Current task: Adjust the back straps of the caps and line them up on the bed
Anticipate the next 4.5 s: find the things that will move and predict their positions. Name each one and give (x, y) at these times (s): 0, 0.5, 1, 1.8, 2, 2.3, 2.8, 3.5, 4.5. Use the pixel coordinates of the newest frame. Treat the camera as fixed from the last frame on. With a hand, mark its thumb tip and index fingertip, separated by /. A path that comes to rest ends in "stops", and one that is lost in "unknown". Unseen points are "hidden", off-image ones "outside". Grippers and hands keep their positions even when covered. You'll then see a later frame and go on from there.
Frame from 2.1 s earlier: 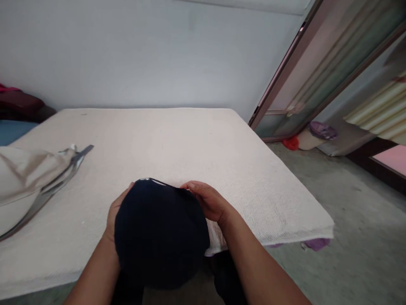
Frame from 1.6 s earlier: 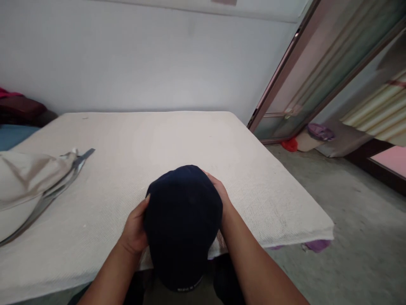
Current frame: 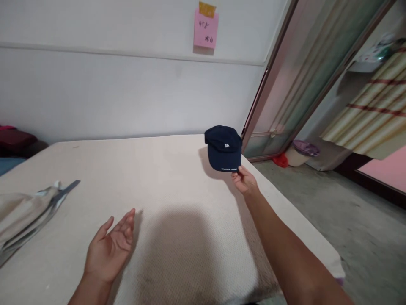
navy blue cap: (224, 148) (228, 162) stops
beige cap: (19, 213) (19, 213) (19, 213) (19, 213) (19, 213) outside outside (15, 215) (152, 297)
left hand: (117, 221)/(130, 211) (121, 224)/(129, 215) (78, 240)/(75, 236) outside outside outside outside (54, 262)/(59, 249) (101, 254)/(135, 255)
right hand: (235, 167)/(236, 164) (251, 171)/(249, 171) (231, 205)/(231, 203) (211, 213)/(212, 211) (211, 213)/(212, 211) (212, 213)/(213, 211) (212, 212)/(213, 210) (180, 221)/(179, 224) (189, 270)/(178, 248)

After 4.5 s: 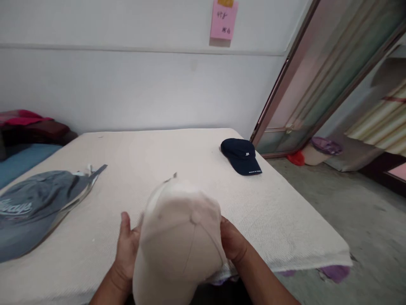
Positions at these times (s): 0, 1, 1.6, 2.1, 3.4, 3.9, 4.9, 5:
beige cap: (180, 244) (169, 284) (167, 288) (168, 290) (168, 291) (168, 293) (169, 297) (168, 297)
left hand: (136, 216)/(161, 219) (166, 243)/(172, 241) (165, 239)/(172, 233) (170, 240)/(178, 238) (167, 239)/(171, 235) (167, 239)/(171, 237) (174, 245)/(178, 255) (173, 244)/(177, 255)
right hand: (206, 232)/(195, 218) (194, 211)/(191, 214) (187, 211)/(179, 221) (174, 234)/(175, 236) (179, 236)/(180, 244) (179, 238)/(182, 247) (178, 249)/(183, 258) (178, 248)/(183, 255)

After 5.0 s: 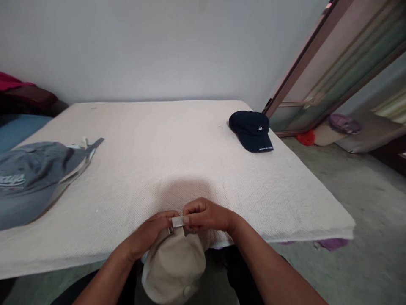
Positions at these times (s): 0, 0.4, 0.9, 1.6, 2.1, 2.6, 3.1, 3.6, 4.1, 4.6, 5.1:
beige cap: (174, 266) (174, 265) (175, 264) (179, 262) (180, 261) (181, 260) (184, 261) (187, 264) stops
left hand: (177, 219)/(182, 228) (175, 224)/(183, 219) (180, 222)/(184, 213) (179, 215)/(177, 220) (170, 223)/(167, 226) (176, 218)/(173, 224) (169, 211)/(164, 218) (180, 219)/(173, 227) (178, 219)/(170, 226) (179, 221)/(176, 228) (180, 216)/(176, 221)
right hand: (183, 223)/(188, 229) (187, 217)/(183, 212) (180, 227)/(176, 214) (185, 221)/(178, 215) (188, 224)/(181, 216) (184, 225)/(178, 215) (193, 206)/(189, 203) (183, 229)/(181, 219) stops

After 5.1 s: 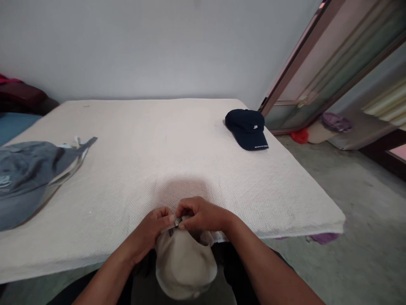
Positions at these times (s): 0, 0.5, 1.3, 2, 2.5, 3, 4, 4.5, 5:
beige cap: (185, 263) (186, 264) (180, 260) (185, 250) (190, 236) (165, 190) (183, 135) (212, 130) (211, 132)
left hand: (176, 216)/(171, 221) (176, 219)/(181, 223) (168, 212)/(172, 220) (159, 199)/(174, 208) (166, 215)/(176, 205) (128, 177)/(133, 161) (142, 172)/(149, 166) (159, 176)/(161, 172) (134, 179)/(134, 177)
right hand: (182, 228)/(178, 220) (179, 230)/(174, 219) (185, 215)/(180, 211) (194, 191)/(198, 197) (207, 172)/(209, 179) (204, 174)/(200, 181) (213, 153)/(215, 156) (219, 143)/(222, 144) (211, 156)/(213, 158)

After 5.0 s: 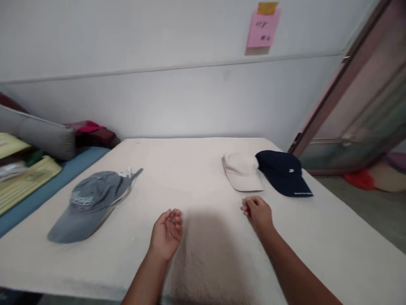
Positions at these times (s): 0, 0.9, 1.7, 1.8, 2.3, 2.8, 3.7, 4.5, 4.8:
gray Always cap: (89, 203) (89, 203) (109, 195) (131, 199) (197, 226) (202, 251) (200, 283) (206, 295) (208, 295)
left hand: (173, 212)/(174, 211) (73, 238)/(66, 245) (122, 219)/(120, 217) (141, 223)/(141, 223) (215, 262)/(213, 254) (155, 226)/(179, 224) (171, 276)/(180, 246) (194, 245)/(197, 243) (200, 235)/(201, 241)
right hand: (245, 199)/(247, 201) (237, 201)/(239, 204) (227, 209)/(228, 210) (216, 217)/(215, 219) (222, 210)/(209, 209) (233, 255)/(223, 236) (237, 246)/(220, 235) (223, 232)/(214, 243) (224, 229)/(215, 236)

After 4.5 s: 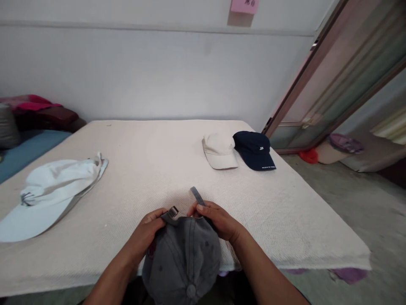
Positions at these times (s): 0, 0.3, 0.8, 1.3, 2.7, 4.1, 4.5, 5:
gray Always cap: (182, 260) (184, 260) (190, 264) (192, 264) (191, 263) (192, 269) stops
left hand: (170, 220)/(174, 219) (176, 211)/(178, 216) (183, 214)/(186, 212) (187, 214)/(189, 213) (185, 211)/(188, 215) (188, 215)/(188, 217) (189, 217)/(187, 221) (188, 217)/(190, 216)
right hand: (197, 205)/(189, 215) (198, 202)/(191, 210) (199, 196)/(193, 205) (198, 209)/(197, 207) (195, 208)/(196, 210) (193, 217)/(194, 221) (194, 220)/(194, 223) (194, 221)/(189, 216)

